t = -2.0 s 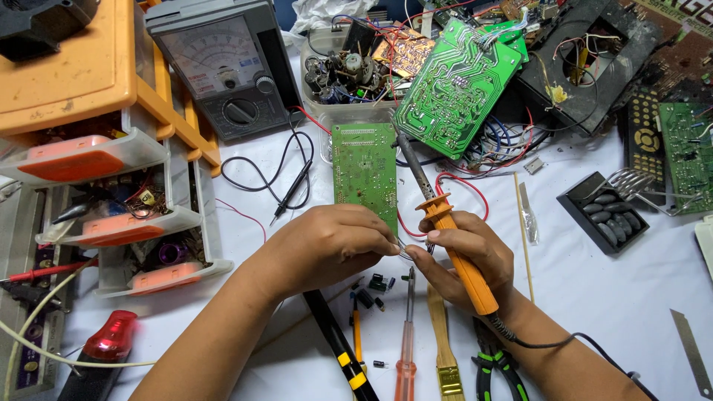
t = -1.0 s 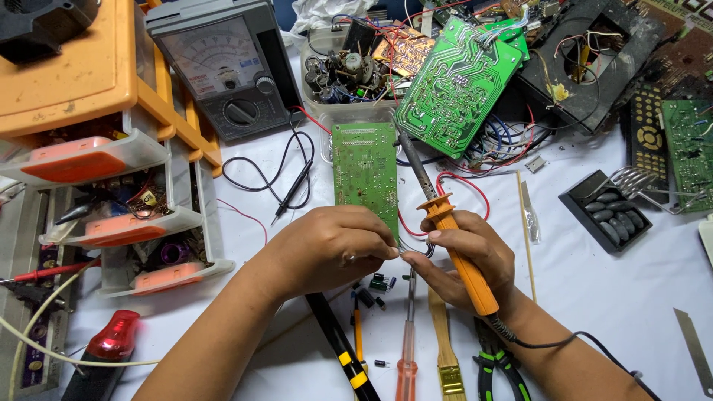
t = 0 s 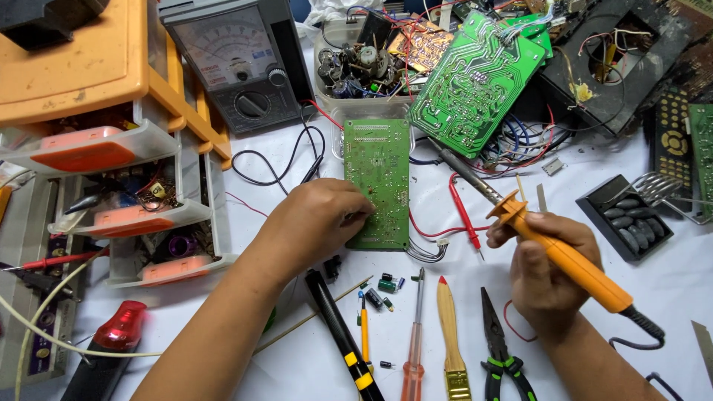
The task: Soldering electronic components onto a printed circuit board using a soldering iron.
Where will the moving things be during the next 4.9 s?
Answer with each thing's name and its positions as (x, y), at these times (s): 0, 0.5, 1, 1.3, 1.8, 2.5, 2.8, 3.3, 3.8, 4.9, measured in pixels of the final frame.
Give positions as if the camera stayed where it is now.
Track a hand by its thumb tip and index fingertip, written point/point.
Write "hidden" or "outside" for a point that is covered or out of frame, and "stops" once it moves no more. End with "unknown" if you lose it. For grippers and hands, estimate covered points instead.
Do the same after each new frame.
orange soldering iron: (533, 233) (529, 230) (519, 240) (516, 241) (495, 247) (523, 209) (613, 157) (528, 202) (495, 227) (485, 229)
left hand: (357, 217)/(368, 214) (360, 217)/(372, 216) (361, 220)/(376, 191) (362, 221)/(368, 200) (359, 223)/(364, 204) (361, 222)/(365, 202) (362, 221)/(365, 201) (359, 222)/(363, 204) stops
right hand: (529, 247)/(534, 222) (530, 247)/(535, 225) (522, 250)/(525, 230) (513, 247)/(517, 233) (492, 243)/(489, 243) (511, 221)/(534, 198) (643, 168)/(628, 156) (536, 198)/(535, 191) (494, 223)/(493, 216) (482, 227)/(485, 220)

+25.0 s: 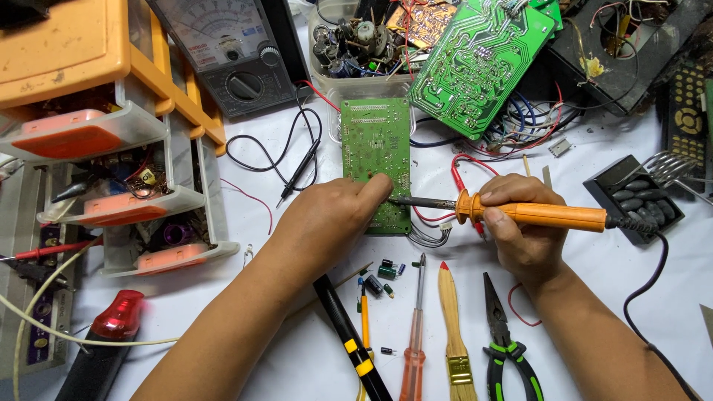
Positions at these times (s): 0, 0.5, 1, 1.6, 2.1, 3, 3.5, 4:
right hand: (491, 209)/(491, 203) (489, 209)/(490, 203) (490, 211)/(490, 204) (491, 209)/(490, 202) (489, 210)/(490, 201) (488, 209)/(490, 202) (491, 210)/(491, 202) (504, 205)/(504, 197)

